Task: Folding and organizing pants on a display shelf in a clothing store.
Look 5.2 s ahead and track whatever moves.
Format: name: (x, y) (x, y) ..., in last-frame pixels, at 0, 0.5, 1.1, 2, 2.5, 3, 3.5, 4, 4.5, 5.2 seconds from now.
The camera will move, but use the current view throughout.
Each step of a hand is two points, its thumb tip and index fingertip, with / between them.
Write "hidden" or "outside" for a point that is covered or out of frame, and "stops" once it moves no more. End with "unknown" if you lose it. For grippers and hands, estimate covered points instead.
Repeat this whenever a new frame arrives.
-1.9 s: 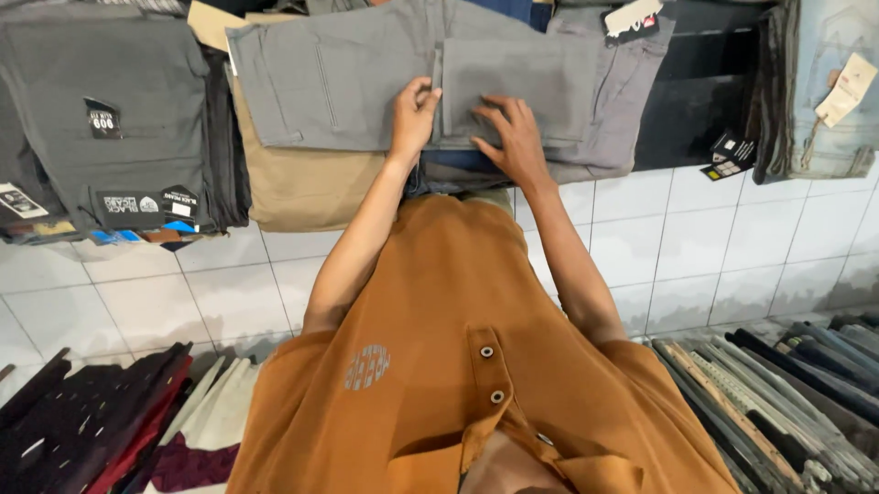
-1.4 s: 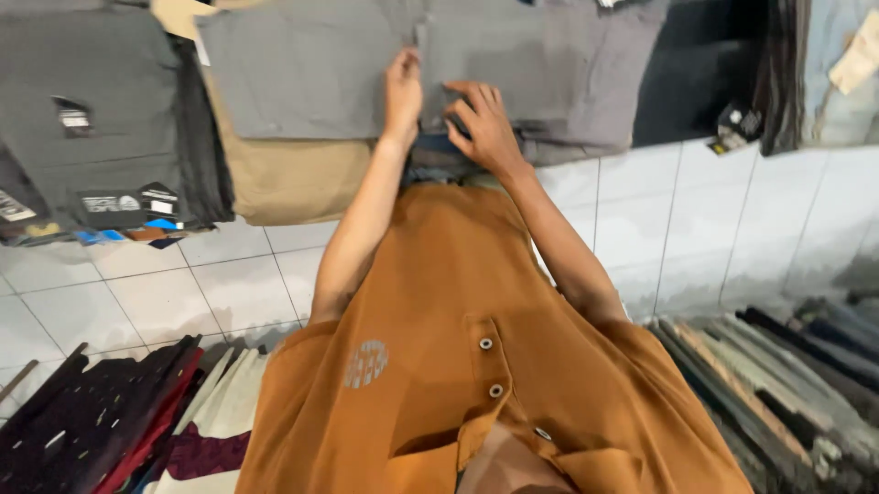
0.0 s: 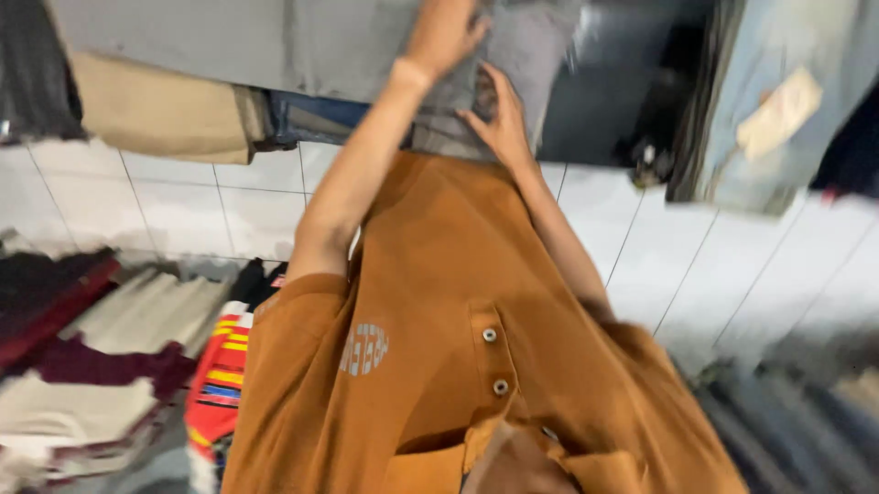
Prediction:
gray chino pants: (302, 44) (338, 30) (318, 12) outside outside outside (402, 7) (426, 22) (423, 24) (392, 13)
right hand: (458, 113)/(482, 59) (489, 57)/(492, 65) (505, 68)/(507, 57) (245, 2)/outside outside (262, 62)/(244, 47) (436, 80)/(431, 40) outside outside (453, 62)/(430, 83)

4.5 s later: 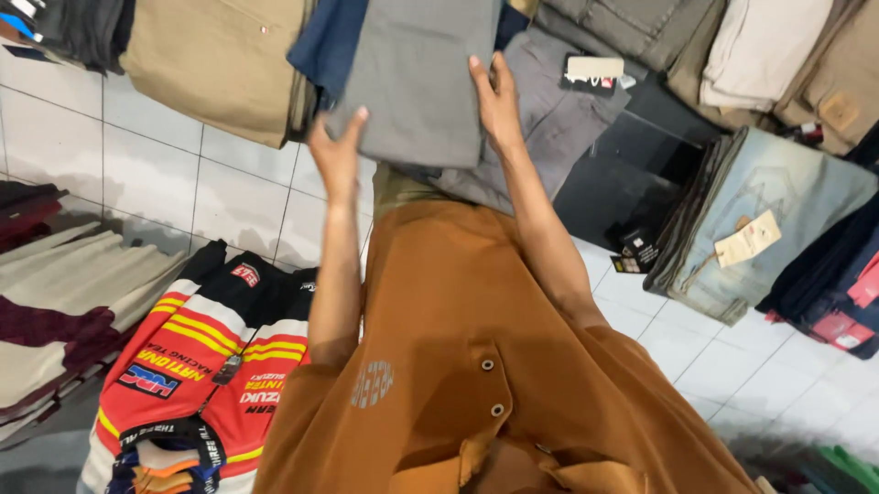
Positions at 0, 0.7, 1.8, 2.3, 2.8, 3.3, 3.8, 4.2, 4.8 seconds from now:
gray chino pants: (419, 80) (398, 64) (388, 57) (393, 53) (392, 53) (412, 66) (536, 180) (647, 240) (635, 193)
left hand: (365, 116)/(343, 112) (336, 43)/(329, 30) (320, 21)/(319, 12) (321, 21)/(317, 8) (332, 34)/(331, 21) (348, 94)/(350, 76) (522, 210)/(525, 191) (667, 208)/(680, 190) (535, 187)/(535, 158)
right hand: (475, 69)/(480, 69) (437, 118)/(415, 128) (466, 102)/(488, 89) (476, 96)/(488, 91) (479, 98)/(492, 90) (485, 103)/(500, 107) (545, 249)/(541, 238) (613, 297)/(619, 281) (620, 247)/(611, 240)

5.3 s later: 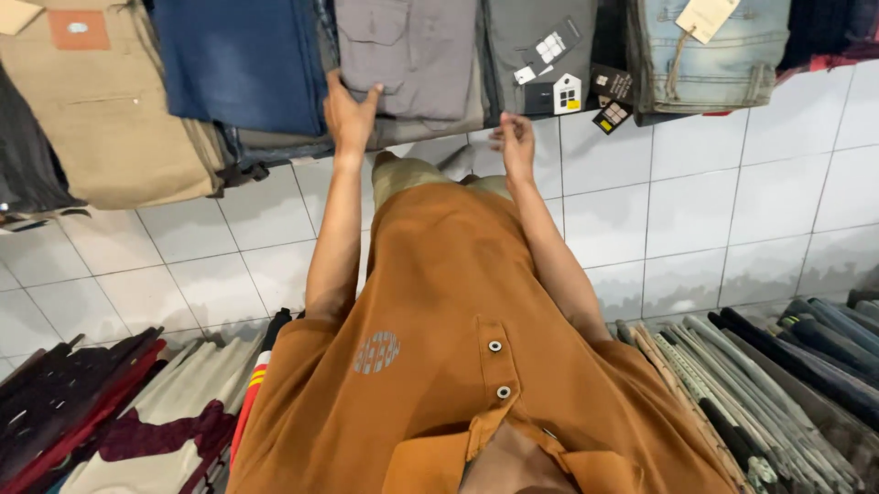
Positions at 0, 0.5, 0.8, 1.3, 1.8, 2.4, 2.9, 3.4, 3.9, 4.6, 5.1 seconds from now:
purple-gray cargo pants: (408, 52) (391, 52) (367, 46) (243, 70) (254, 65) (231, 67) (102, 90) (131, 100) (116, 100) (188, 104) (174, 101)
left hand: (378, 95)/(342, 75) (332, 112)/(298, 80) (258, 115)/(302, 118) (157, 89)/(133, 65) (251, 136)/(194, 76) (215, 73)/(206, 61) outside outside/(11, 178) outside outside (163, 89)/(116, 35)
right hand: (501, 118)/(502, 119) (429, 84)/(445, 82) (361, 77)/(365, 71) (201, 144)/(204, 147) (302, 137)/(309, 147) (309, 107)/(310, 106) (300, 74)/(306, 54) (227, 45)/(215, 14) (116, 114)/(70, 68) (426, 87)/(426, 81) (209, 64)/(178, 14)

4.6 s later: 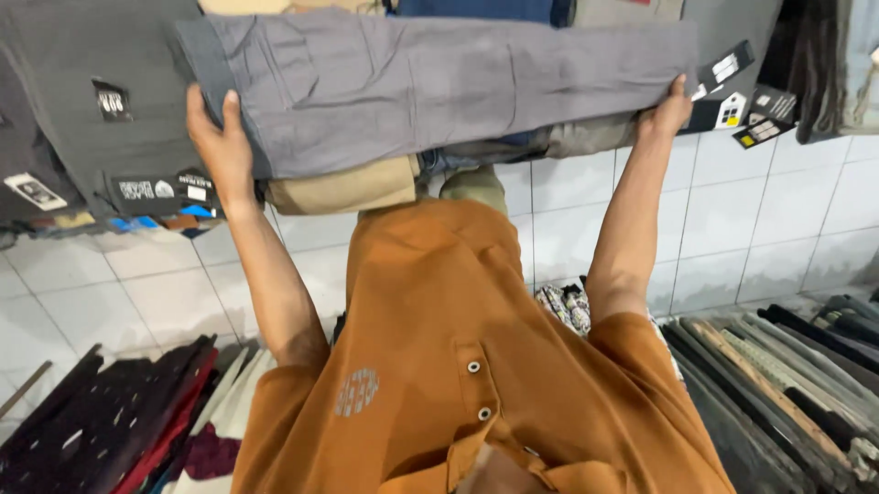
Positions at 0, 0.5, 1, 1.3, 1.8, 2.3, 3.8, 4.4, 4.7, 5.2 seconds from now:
purple-gray cargo pants: (433, 89) (464, 80) (503, 66) (507, 56) (505, 55) (467, 81) (460, 75) (504, 72) (520, 85) (479, 113)
left hand: (233, 97)/(198, 85) (517, 71)/(517, 16) (534, 41)/(537, 7) (582, 1)/outside (556, 8)/outside (445, 30)/(439, 19) (326, 146)/(273, 150) (339, 152)/(302, 170) (393, 161)/(360, 179) (426, 176)/(420, 157)
right hand: (688, 73)/(676, 67) (539, 47)/outside (675, 17)/outside (674, 12)/outside (683, 9)/outside (718, 40)/(715, 33) (671, 79)/(657, 92) (763, 22)/(747, 22) (731, 18)/outside (490, 138)/(484, 122)

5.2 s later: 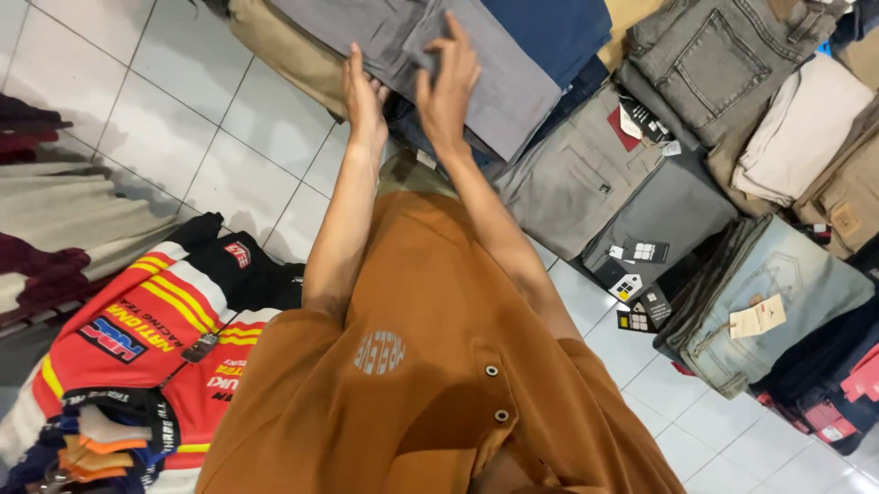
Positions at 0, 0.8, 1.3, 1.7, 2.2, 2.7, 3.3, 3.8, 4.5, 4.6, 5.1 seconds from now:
purple-gray cargo pants: (433, 55) outside outside outside outside (370, 3) outside (445, 55) (469, 98) (483, 90) (472, 109)
left hand: (352, 53)/(368, 48) outside (444, 54)/(461, 6) (441, 60)/outside (383, 28)/outside outside outside (388, 52)/(387, 22) (415, 74)/(412, 50) (412, 85)/(407, 63) (412, 72)/(397, 65)
right hand: (422, 77)/(425, 53) (398, 33)/outside (440, 66)/(478, 47) (469, 79)/(508, 70) (443, 70)/(462, 30) (440, 81)/(459, 39) (431, 65)/(449, 25) (529, 136)/(514, 127) (519, 134)/(524, 135) (521, 134)/(534, 140) (505, 151)/(502, 149)

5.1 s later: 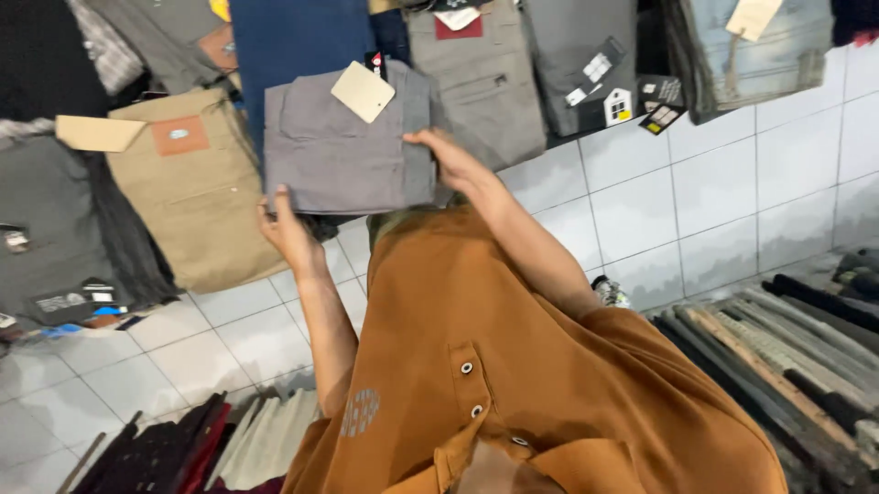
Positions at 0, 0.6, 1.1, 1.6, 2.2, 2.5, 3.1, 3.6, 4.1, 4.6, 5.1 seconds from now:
purple-gray cargo pants: (350, 144) (533, 125) (733, 62) (635, 58) (650, 57) stops
taupe pants with red patch: (481, 89) (481, 89) (481, 89) (481, 89) (481, 89) (546, 89) (558, 145) (347, 154) (290, 158) (304, 140) (307, 141)
left hand: (287, 180)/(277, 187) (563, 140)/(519, 137) (729, 6)/outside (594, 85)/(572, 57) (547, 175)/(571, 117) (552, 163)/(572, 118) (535, 193)/(552, 161) (245, 223)/(268, 215) (358, 219)/(343, 180) (399, 178)/(366, 132) (348, 157)/(339, 152)
right hand: (406, 135)/(410, 132) (531, 156)/(524, 140) (724, 127)/(709, 107) (654, 107)/(647, 102) (599, 161)/(588, 157) (580, 165)/(569, 163) (530, 147)/(506, 150) (403, 133)/(375, 133) (433, 125)/(402, 110) (413, 113)/(404, 98) (427, 111)/(420, 110)

